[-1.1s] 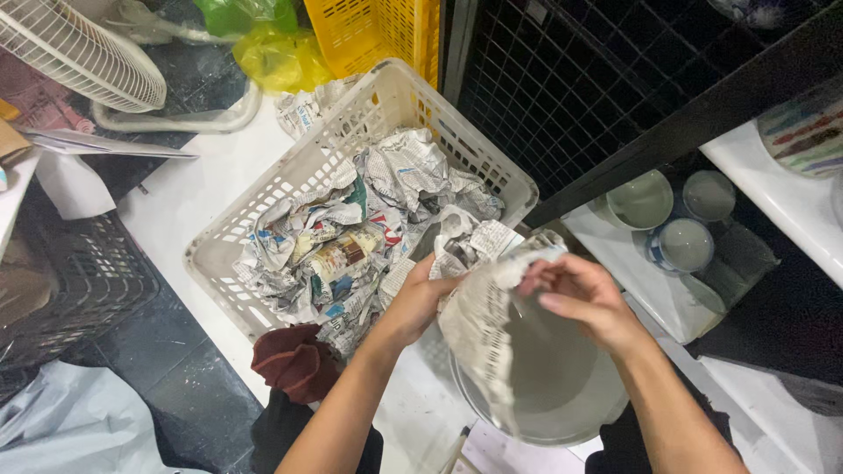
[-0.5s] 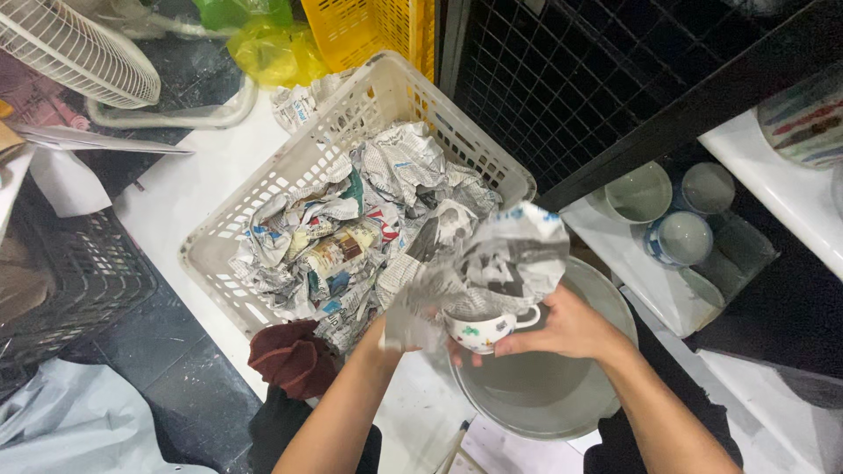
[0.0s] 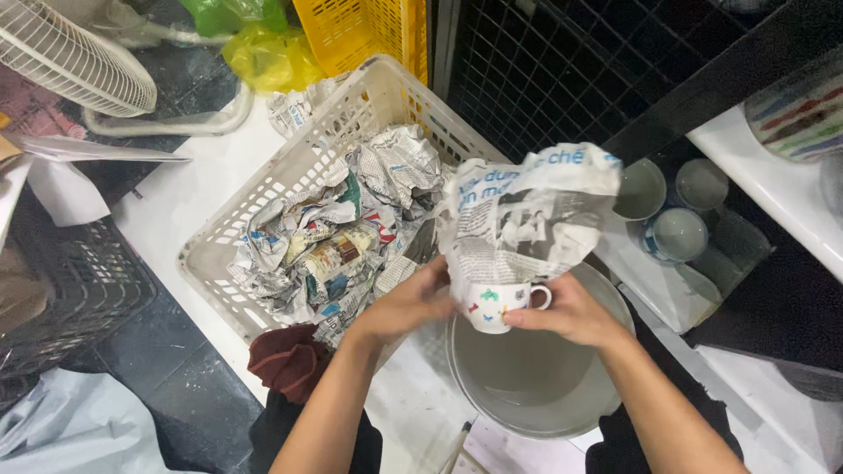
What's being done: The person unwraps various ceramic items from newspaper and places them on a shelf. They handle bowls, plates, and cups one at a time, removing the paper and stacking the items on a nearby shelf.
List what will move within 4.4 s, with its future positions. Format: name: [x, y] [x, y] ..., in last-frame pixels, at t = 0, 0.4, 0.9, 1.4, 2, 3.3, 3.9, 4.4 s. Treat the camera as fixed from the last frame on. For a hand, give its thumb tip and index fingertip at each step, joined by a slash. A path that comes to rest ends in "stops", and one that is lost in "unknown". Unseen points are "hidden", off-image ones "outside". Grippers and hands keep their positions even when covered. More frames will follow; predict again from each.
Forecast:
white patterned ceramic cup: [495, 305] [490, 291] [490, 288] [472, 283] [525, 284] [500, 309] [503, 305] [519, 320]
newspaper sheet with blue headline: [524, 217] [475, 216] [472, 220] [382, 193] [432, 212] [467, 261] [449, 267] [443, 234]
left hand: [458, 293]/[474, 254] [479, 289]/[477, 257] [468, 293]/[465, 260] [407, 232]/[401, 208] [428, 249]/[422, 214] [449, 274]/[453, 265] [448, 303]/[429, 232] [432, 259]/[418, 249]
right hand: [508, 320]/[499, 276] [491, 295]/[517, 232] [518, 268]/[502, 264] [504, 298]/[505, 309] [550, 275]/[544, 294] [520, 290]/[512, 300] [525, 291]/[522, 300] [537, 302]/[521, 306]

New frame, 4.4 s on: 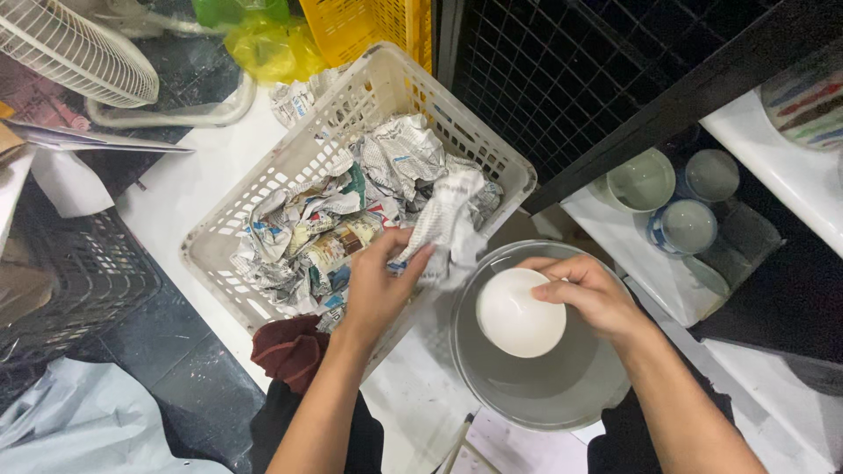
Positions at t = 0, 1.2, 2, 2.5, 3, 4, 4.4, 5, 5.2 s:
white patterned ceramic cup: [522, 312] [495, 290] [485, 307] [490, 297] [515, 258] outside outside outside outside
left hand: [433, 251]/[419, 241] [420, 256]/[433, 237] [308, 202]/[309, 196] [342, 215]/[326, 208] [469, 287]/[462, 213] outside outside outside outside
right hand: [540, 293]/[524, 298] [520, 279]/[505, 287] [503, 293]/[501, 309] [512, 274]/[500, 294] [543, 247]/[534, 270] outside outside outside outside

